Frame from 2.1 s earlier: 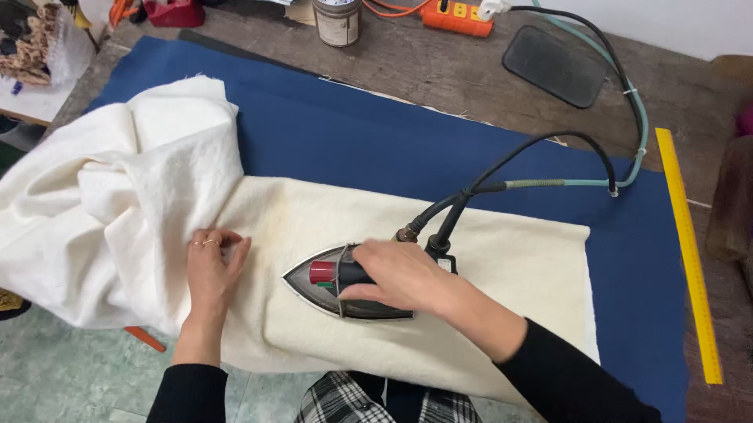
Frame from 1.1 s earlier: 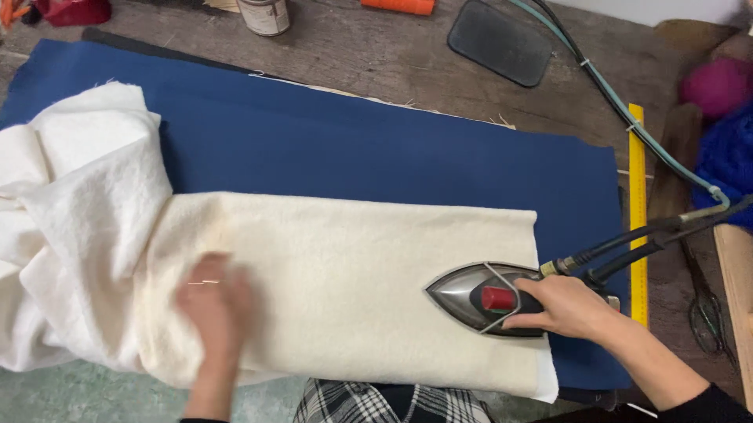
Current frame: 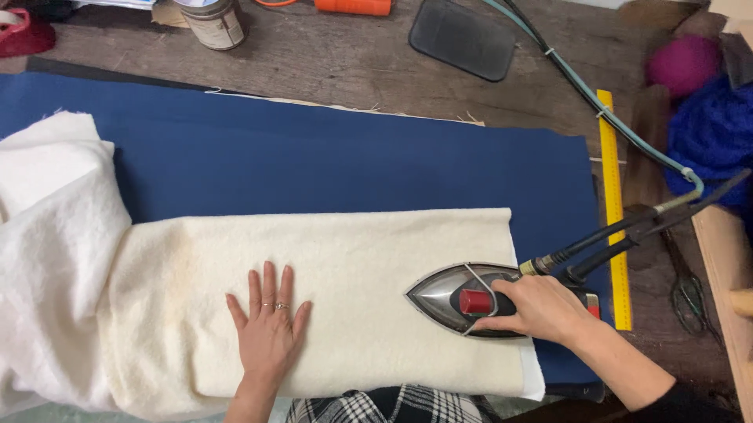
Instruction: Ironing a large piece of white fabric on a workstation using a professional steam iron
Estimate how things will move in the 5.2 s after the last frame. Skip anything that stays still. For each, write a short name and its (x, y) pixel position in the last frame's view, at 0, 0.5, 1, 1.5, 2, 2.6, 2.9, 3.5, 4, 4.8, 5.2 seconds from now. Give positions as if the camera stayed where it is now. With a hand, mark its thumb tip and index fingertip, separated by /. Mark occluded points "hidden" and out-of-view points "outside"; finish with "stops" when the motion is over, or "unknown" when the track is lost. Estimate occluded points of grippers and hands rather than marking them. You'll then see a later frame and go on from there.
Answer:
steam iron with black and red handle: (492, 302) (496, 266) (494, 263) (494, 262) (495, 262) (495, 263) (495, 263) (493, 264) (449, 267) (432, 267) (432, 267)
left hand: (309, 306)/(287, 268) (306, 306)/(286, 268) (270, 284)/(250, 248) (226, 267)/(209, 239) stops
right hand: (476, 328)/(505, 304) (484, 284)/(505, 258) (480, 284)/(502, 259) (481, 278)/(498, 256) (482, 278)/(500, 261) (481, 280)/(501, 265) (482, 277)/(500, 265) (481, 277)/(504, 267) (430, 282)/(457, 266) (414, 283)/(438, 253) (414, 283)/(438, 252)

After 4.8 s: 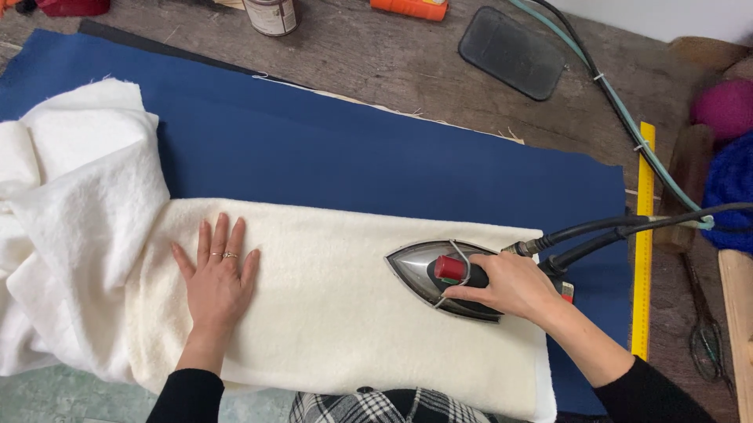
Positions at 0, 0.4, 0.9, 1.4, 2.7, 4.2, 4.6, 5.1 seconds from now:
steam iron with black and red handle: (466, 280) (466, 280) (460, 281) (386, 278) (379, 284) (288, 281) (295, 277) (297, 277)
left hand: (257, 253)/(243, 222) (258, 253)/(243, 222) (258, 252)/(243, 223) (253, 254)/(238, 226) (190, 279)/(190, 275) (187, 285)/(184, 274) (179, 281)/(183, 272) (178, 281)/(184, 271)
right hand: (448, 293)/(472, 265) (448, 294)/(471, 265) (439, 294)/(465, 275) (358, 282)/(391, 255) (352, 287)/(391, 253) (241, 295)/(289, 264) (240, 292)/(296, 274) (241, 291)/(296, 275)

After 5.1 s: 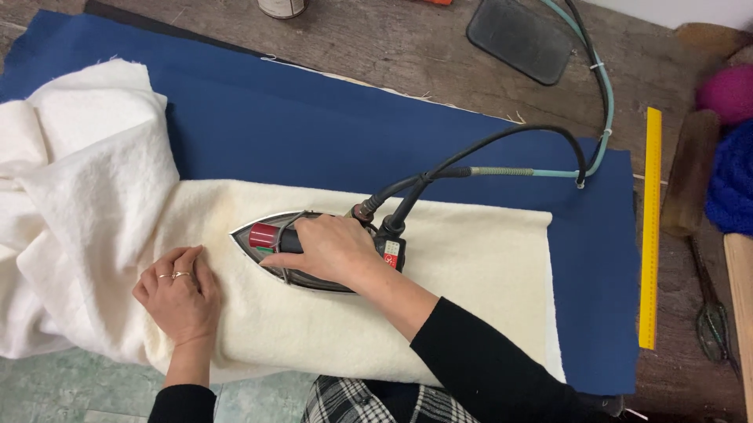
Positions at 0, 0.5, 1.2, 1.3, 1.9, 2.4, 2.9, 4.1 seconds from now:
steam iron with black and red handle: (314, 250) (312, 252) (307, 250) (309, 248) (311, 230) (312, 230) (311, 235) (405, 252)
left hand: (191, 259)/(198, 248) (192, 259)/(196, 251) (185, 259)/(194, 252) (188, 259)/(195, 250) (192, 258)/(197, 250) (191, 258)/(198, 249) (193, 261)/(198, 251) (293, 239)/(276, 213)
right hand: (260, 263)/(312, 249) (257, 266)/(314, 255) (261, 265)/(304, 247) (262, 263)/(304, 242) (263, 239)/(306, 227) (265, 237)/(307, 227) (263, 242)/(307, 234) (378, 252)/(406, 225)

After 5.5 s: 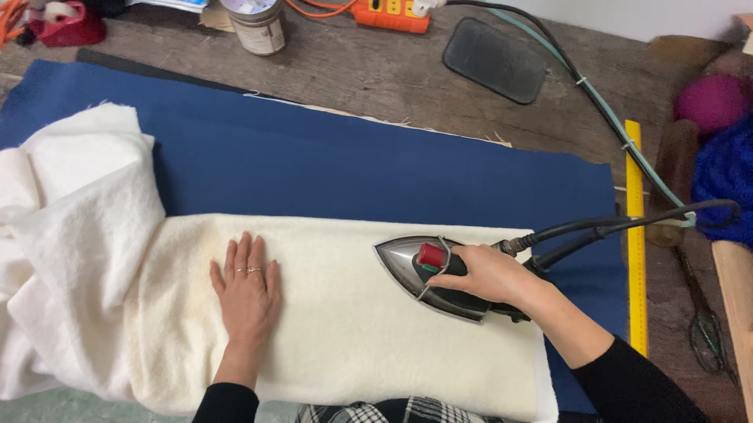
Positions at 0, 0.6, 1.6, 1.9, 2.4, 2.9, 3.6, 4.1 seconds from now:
steam iron with black and red handle: (447, 277) (449, 277) (489, 283) (505, 285) (528, 295) (580, 314) (586, 216) (581, 224)
left hand: (274, 265)/(260, 240) (321, 263)/(301, 233) (319, 263)/(302, 230) (320, 262)/(302, 230) (320, 263)/(303, 231) (316, 264)/(300, 232) (320, 268)/(299, 235) (215, 326)/(168, 317)
right hand: (428, 283)/(451, 257) (432, 283)/(453, 256) (472, 286)/(496, 288) (490, 287)/(525, 291) (520, 290)/(526, 280) (581, 292)/(588, 307) (597, 189)/(623, 183) (518, 360)/(529, 359)

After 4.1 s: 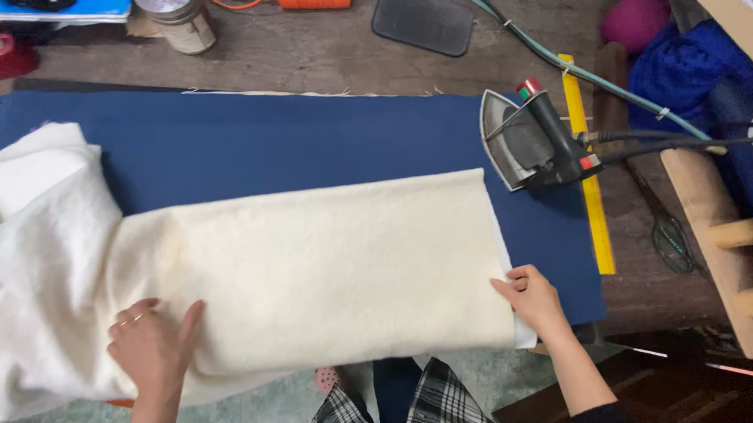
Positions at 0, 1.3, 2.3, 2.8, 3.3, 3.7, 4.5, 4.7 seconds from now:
large cream-white fabric: (218, 280) (214, 300) (202, 316) (204, 307) (210, 299) (210, 303) (215, 299) (215, 299)
left hand: (200, 305)/(152, 304) (168, 357)/(143, 355) (248, 351)/(234, 321) (296, 310)/(287, 268) (206, 231)/(200, 229) (220, 257)/(213, 239) (266, 392)/(239, 375) (258, 384)/(258, 371)
right hand: (495, 281)/(507, 280) (470, 375)/(469, 343) (447, 377)/(438, 353) (472, 348)/(468, 331) (481, 237)/(484, 239) (473, 237)/(467, 248) (503, 348)/(491, 340) (470, 365)/(469, 350)

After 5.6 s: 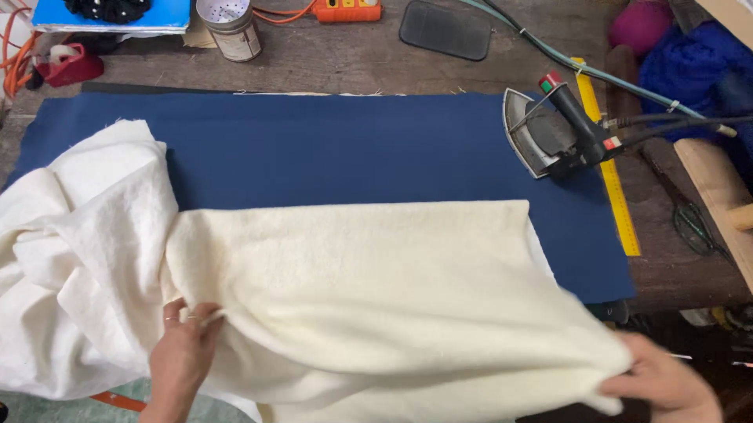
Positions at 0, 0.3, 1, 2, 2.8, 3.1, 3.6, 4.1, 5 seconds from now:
steam iron with black and red handle: (555, 132) (555, 132) (555, 132) (555, 132) (552, 121) (550, 114) (491, 134) (488, 145) (489, 143)
large cream-white fabric: (277, 300) (325, 265) (280, 199) (234, 97) (261, 101) stops
left hand: (221, 320)/(218, 311) (157, 232)/(148, 225) (277, 296)/(277, 231) (206, 73)/(195, 61) (379, 179)/(365, 146) (393, 181)/(378, 154) (393, 180)/(378, 154) (402, 174)/(390, 145) (402, 171)/(390, 146)
right hand: (597, 390)/(574, 349) (675, 140)/(645, 136) (490, 46)/(467, 55) (468, 53)/(451, 61) (539, 99)/(548, 115) (538, 94)/(557, 112) (472, 132)/(498, 138) (486, 143)/(493, 127) (488, 143)/(492, 126)

